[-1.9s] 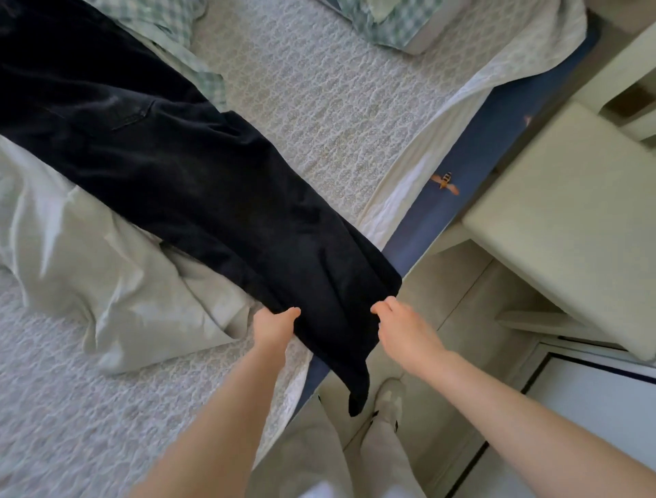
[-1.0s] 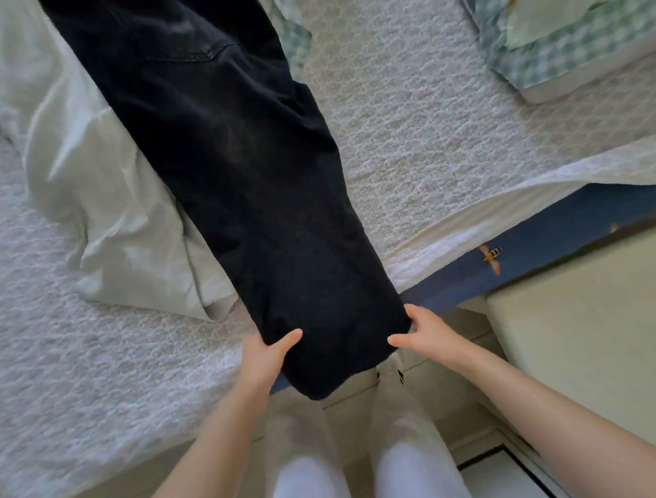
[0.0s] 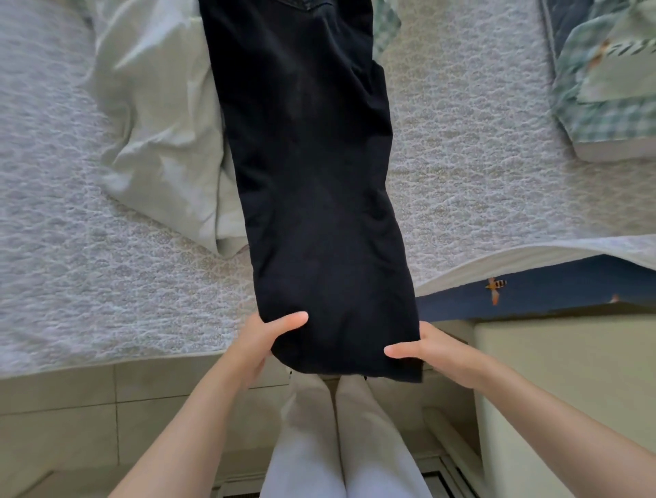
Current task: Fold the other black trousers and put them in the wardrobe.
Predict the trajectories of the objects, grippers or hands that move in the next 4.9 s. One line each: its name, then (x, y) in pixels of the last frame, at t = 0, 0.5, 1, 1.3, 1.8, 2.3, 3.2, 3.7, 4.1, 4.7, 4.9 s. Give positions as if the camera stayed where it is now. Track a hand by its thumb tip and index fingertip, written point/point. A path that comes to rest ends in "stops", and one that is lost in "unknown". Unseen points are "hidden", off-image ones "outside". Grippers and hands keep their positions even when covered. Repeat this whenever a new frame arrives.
black trousers: (308, 133) (314, 155) (315, 158) (316, 158) (310, 163) (310, 137) (311, 134) (311, 134) (309, 132) stops
left hand: (313, 319)/(302, 295) (302, 400)/(311, 393) (288, 401)/(291, 387) (278, 434)/(280, 419) (285, 460)/(270, 405) (251, 301)/(266, 302) (278, 304)/(265, 305) (283, 243)/(269, 239) (260, 201)/(255, 204) (259, 191)/(242, 176) (258, 194)/(242, 154)
right hand: (380, 351)/(372, 329) (405, 361)/(413, 324) (397, 405)/(386, 377) (402, 444)/(398, 413) (400, 420)/(396, 404) (414, 282)/(402, 277) (394, 281)/(388, 272) (377, 234)/(398, 201) (376, 204)/(377, 208) (374, 190)/(380, 179) (374, 191)/(387, 171)

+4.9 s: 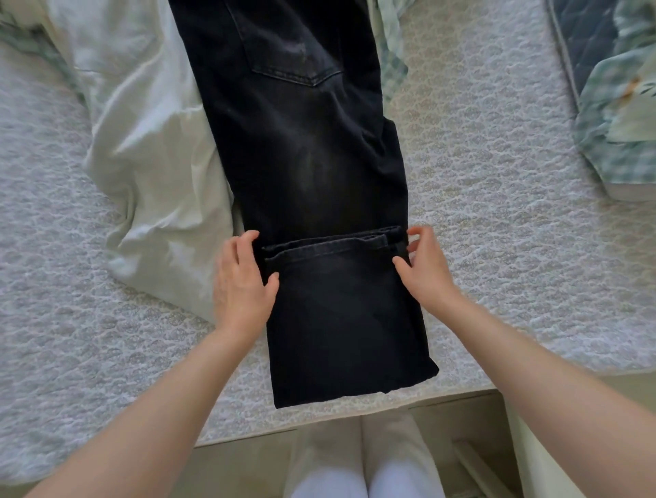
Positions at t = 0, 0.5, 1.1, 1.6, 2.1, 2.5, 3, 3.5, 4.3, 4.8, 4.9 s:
black trousers: (320, 185) (321, 191) (321, 191) (358, 257) (355, 243) (364, 265) (368, 268) (362, 261) (368, 262) stops
left hand: (273, 271)/(253, 233) (251, 311)/(314, 312) (279, 325)/(324, 304) (318, 324)/(327, 318) (318, 339)/(315, 316) (325, 320)/(308, 310) (298, 300)/(288, 292) (410, 296)/(445, 222) (409, 343)/(423, 346) (413, 328)/(432, 325) (417, 328)/(435, 322)
right hand: (395, 255)/(407, 231) (428, 281)/(372, 308) (418, 291)/(378, 297) (454, 283)/(438, 291) (446, 318)/(437, 301) (439, 308)/(449, 302) (450, 286)/(451, 296) (439, 316)/(435, 278) (456, 281)/(448, 282) (482, 278)/(483, 289) (467, 283)/(475, 288)

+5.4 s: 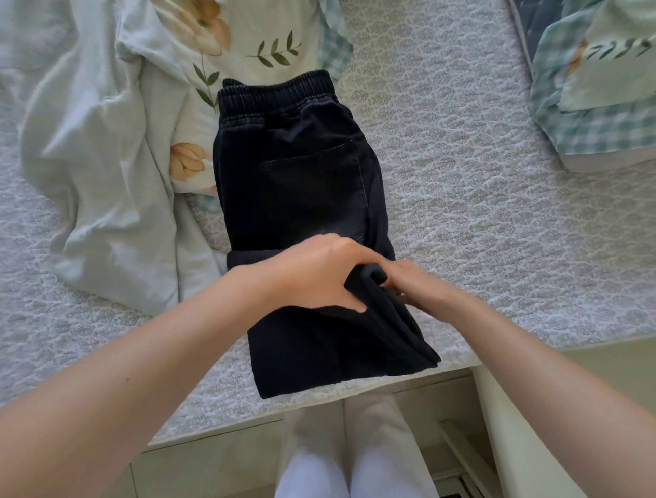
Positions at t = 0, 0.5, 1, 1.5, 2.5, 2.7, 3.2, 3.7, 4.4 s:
black trousers: (313, 236) (313, 244) (317, 247) (317, 247) (336, 224) (338, 232) (338, 233) (337, 230) (396, 231)
left hand: (367, 306)/(385, 278) (378, 248)/(365, 214) (257, 287)/(295, 273) (251, 280)/(296, 259) (266, 285)/(273, 274) (265, 291)/(278, 282) (244, 178)/(245, 197) (273, 235)/(270, 237) (323, 218)/(316, 221)
right hand: (368, 258)/(370, 289) (429, 247)/(421, 238) (419, 249)/(361, 267) (401, 260)/(353, 255) (432, 228)/(428, 241) (430, 228)/(425, 245) (407, 158)/(406, 169) (409, 210)/(398, 228) (485, 212)/(464, 223)

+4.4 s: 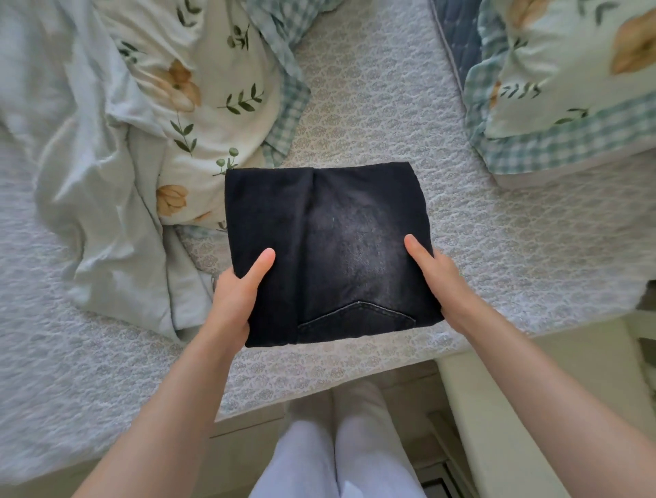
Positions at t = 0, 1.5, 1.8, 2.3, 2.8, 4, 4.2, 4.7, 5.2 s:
black trousers: (333, 255) outside outside hidden hidden hidden hidden hidden hidden
left hand: (274, 249)/(272, 250) outside outside outside outside unknown
right hand: (403, 236)/(396, 242) outside outside outside outside outside unknown

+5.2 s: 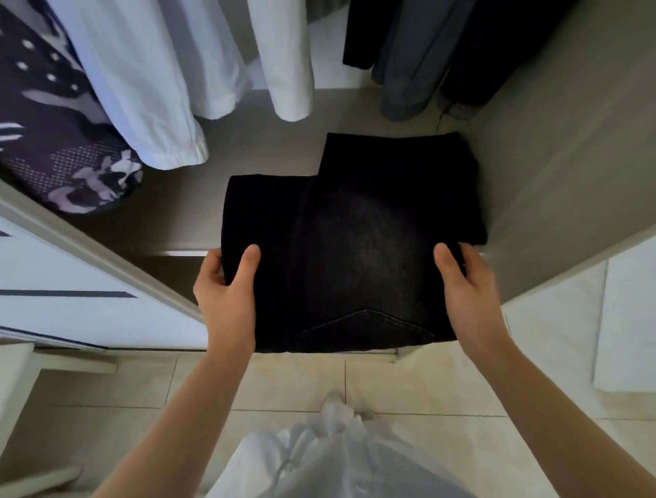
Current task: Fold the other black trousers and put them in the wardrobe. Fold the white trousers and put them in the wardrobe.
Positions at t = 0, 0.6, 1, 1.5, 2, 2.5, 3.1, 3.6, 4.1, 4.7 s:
black trousers: (343, 263) (396, 163) (393, 179) (393, 178) (398, 181) (414, 196) hidden hidden hidden hidden
left hand: (252, 246)/(250, 251) (339, 151)/(324, 140) (330, 164)/(327, 171) (325, 181)/(316, 179) (311, 227)/(309, 214) (295, 346)/(281, 330) outside outside outside outside
right hand: (439, 241)/(431, 241) (488, 142)/(481, 158) (477, 156)/(482, 171) (461, 181)/(478, 161) (426, 213)/(435, 196) (346, 301)/(339, 280) outside outside outside outside

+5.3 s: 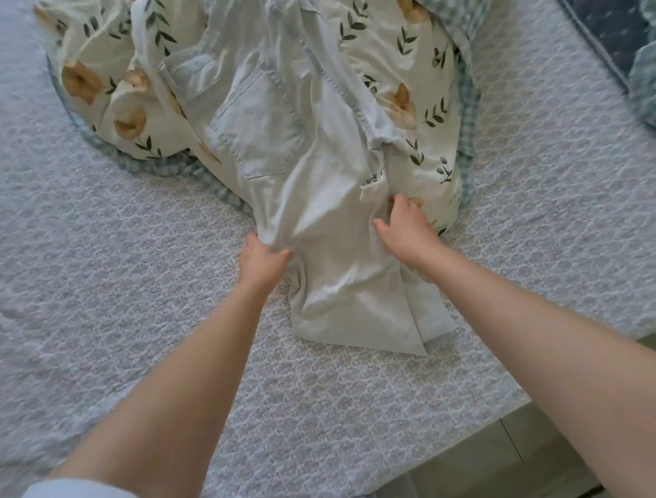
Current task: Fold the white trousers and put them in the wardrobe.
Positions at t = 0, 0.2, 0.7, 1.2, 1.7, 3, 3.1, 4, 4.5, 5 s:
white trousers: (313, 175) (309, 178) (318, 187) (389, 299) (457, 497) outside outside hidden hidden hidden
left hand: (291, 250)/(261, 237) (288, 233)/(258, 233) (276, 246)/(243, 206) (411, 413)/(477, 330) outside outside unknown
right hand: (376, 218)/(394, 205) (372, 209)/(388, 205) (403, 215)/(401, 228) (510, 406)/(501, 415) outside/(538, 479) outside outside unknown

